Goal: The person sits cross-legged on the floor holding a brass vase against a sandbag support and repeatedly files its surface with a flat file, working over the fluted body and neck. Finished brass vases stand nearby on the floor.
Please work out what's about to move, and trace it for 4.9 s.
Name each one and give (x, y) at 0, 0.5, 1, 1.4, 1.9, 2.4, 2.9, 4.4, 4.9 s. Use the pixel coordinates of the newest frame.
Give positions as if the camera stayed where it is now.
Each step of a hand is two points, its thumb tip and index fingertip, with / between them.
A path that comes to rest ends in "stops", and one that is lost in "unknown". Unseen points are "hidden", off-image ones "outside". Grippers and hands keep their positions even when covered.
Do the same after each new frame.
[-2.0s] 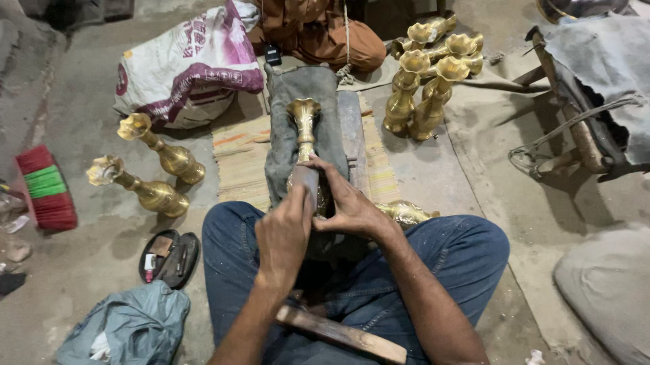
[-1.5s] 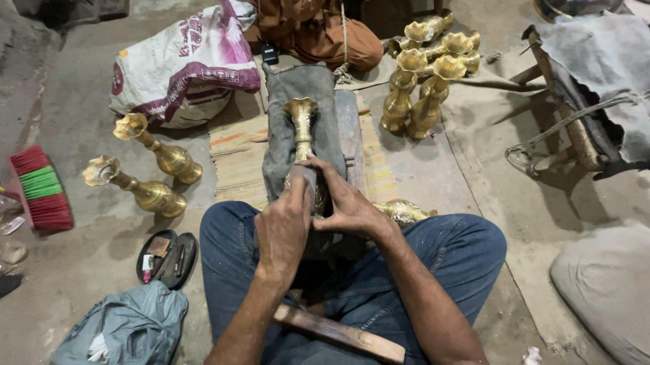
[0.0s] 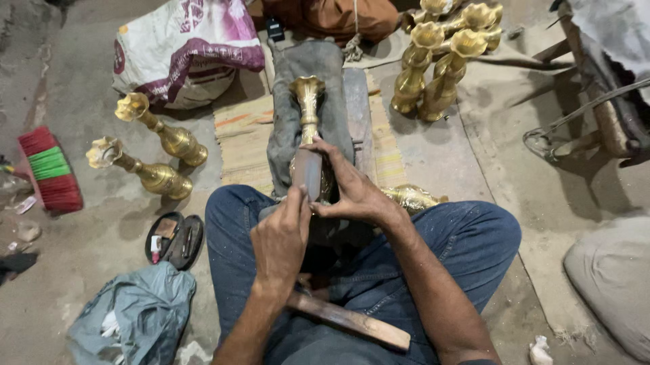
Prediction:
thin metal engraving chisel: hidden hidden (292, 188) (308, 199) (306, 198) (306, 197) (307, 195) hidden hidden
left hand: (306, 193)/(300, 184) (313, 180)/(306, 171) (288, 192)/(293, 180) (305, 199)/(314, 193) (302, 199)/(312, 191) (304, 199)/(311, 190) (304, 200)/(309, 188) (298, 204)/(301, 176) (299, 193)/(300, 168)
right hand: (313, 209)/(312, 142) (315, 209)/(315, 138) (312, 204)/(313, 141) (322, 197)/(317, 181) (322, 193)/(316, 182) (322, 190)/(319, 180) (321, 190)/(320, 182) (308, 208)/(311, 146) (305, 207)/(311, 144)

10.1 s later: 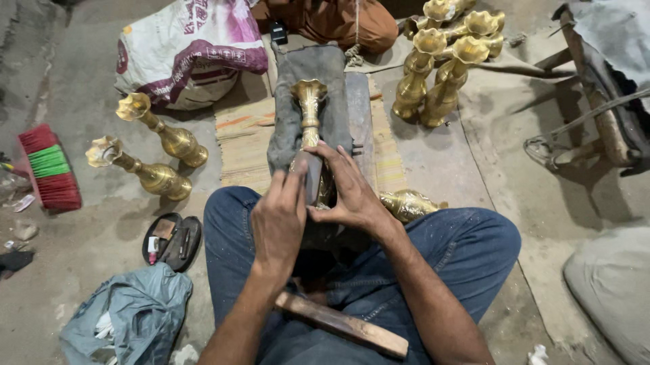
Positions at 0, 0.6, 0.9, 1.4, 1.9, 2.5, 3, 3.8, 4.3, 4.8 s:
left hand: (301, 192)/(302, 166) (301, 194)/(303, 170) (302, 190)/(302, 165) (300, 189)/(302, 166) (303, 190)/(302, 164) (300, 202)/(301, 179) (303, 193)/(303, 173) (301, 202)/(301, 180) (303, 195)/(304, 173) (304, 187)/(306, 167)

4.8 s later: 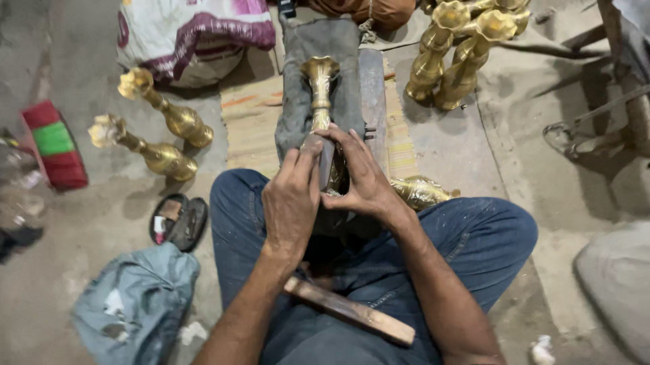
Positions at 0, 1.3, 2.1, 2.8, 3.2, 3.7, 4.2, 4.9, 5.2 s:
left hand: (313, 171)/(315, 150) (318, 170)/(318, 146) (315, 169)/(316, 143) (309, 194)/(309, 168) (311, 190)/(311, 163) (313, 186)/(313, 163) (312, 178)/(313, 153) (311, 186)/(311, 160) (313, 173)/(313, 149)

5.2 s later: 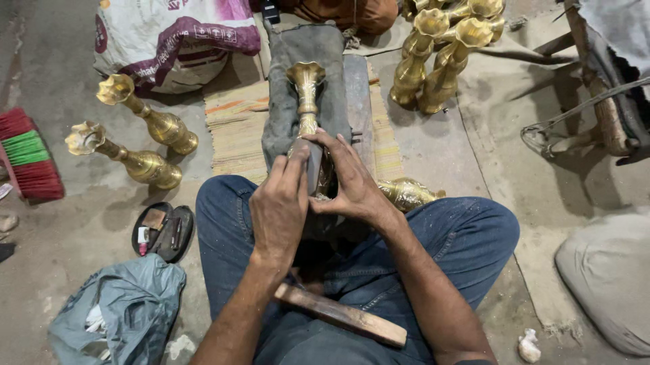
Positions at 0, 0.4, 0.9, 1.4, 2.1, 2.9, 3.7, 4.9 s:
left hand: (301, 178)/(301, 154) (304, 175)/(303, 151) (302, 181)/(302, 155) (299, 184)/(302, 161) (304, 175)/(304, 152) (306, 184)/(305, 165) (303, 183)/(303, 163) (295, 201)/(301, 188)
right hand: (306, 205)/(314, 133) (307, 204)/(314, 133) (306, 204)/(312, 134) (307, 204)/(314, 136) (307, 205)/(315, 134) (309, 206)/(310, 139) (310, 205)/(311, 138) (310, 194)/(313, 159)

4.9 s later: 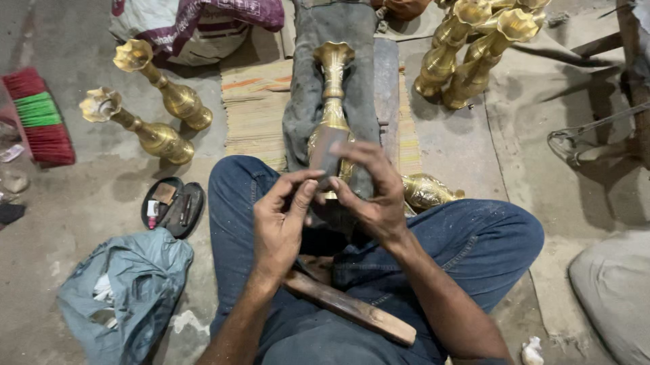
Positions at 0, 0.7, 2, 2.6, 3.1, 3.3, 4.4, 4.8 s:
left hand: (312, 189)/(320, 176) (320, 191)/(320, 182) (317, 191)/(318, 178) (318, 191)/(319, 180) (319, 191)/(319, 179) (319, 192)/(317, 179) (314, 172)/(313, 154) (311, 179)/(313, 161)
right hand: (329, 183)/(336, 147) (332, 185)/(329, 177) (335, 182)/(325, 174) (333, 185)/(326, 175) (332, 184)/(326, 175) (333, 185)/(326, 176) (317, 190)/(335, 122) (319, 194)/(329, 122)

